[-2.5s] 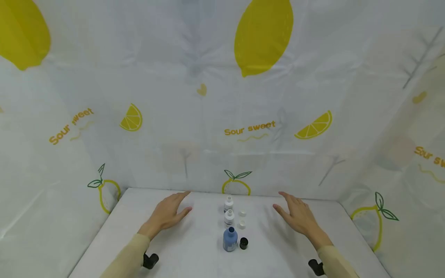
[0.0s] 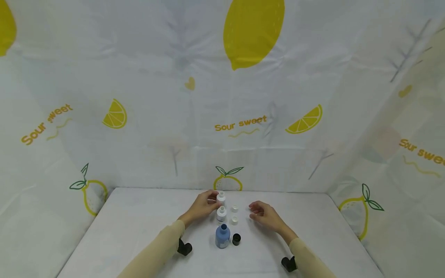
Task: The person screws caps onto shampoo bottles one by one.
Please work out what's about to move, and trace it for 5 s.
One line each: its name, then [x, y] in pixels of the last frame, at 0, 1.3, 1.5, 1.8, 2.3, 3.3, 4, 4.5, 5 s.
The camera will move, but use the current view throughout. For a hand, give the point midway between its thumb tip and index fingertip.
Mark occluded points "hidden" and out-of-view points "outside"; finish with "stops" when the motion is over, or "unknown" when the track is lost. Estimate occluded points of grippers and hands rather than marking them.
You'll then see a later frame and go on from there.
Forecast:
white shampoo bottle: [221, 199] [212, 198] [213, 198] [214, 199] [214, 197] [218, 197] stops
white bottle cap: [234, 208] [235, 208] [235, 208] [235, 207] [236, 202] [230, 193] stops
right hand: [255, 213] [242, 209] [241, 209] [240, 209] [241, 205] [234, 195] [232, 194] stops

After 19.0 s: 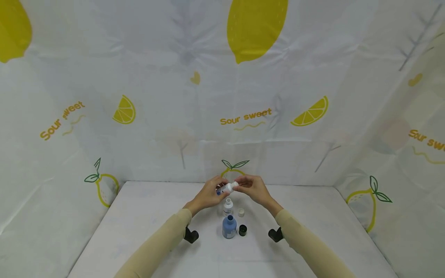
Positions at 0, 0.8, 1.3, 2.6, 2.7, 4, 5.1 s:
white bottle cap: [241, 212] [241, 212] [241, 212] [241, 212] [241, 212] [241, 211] [240, 203]
left hand: [234, 190] [235, 189] [233, 191] [227, 203] [230, 206] stops
right hand: [239, 186] [244, 184] [251, 187] [249, 197] [248, 201] [246, 212] [244, 205]

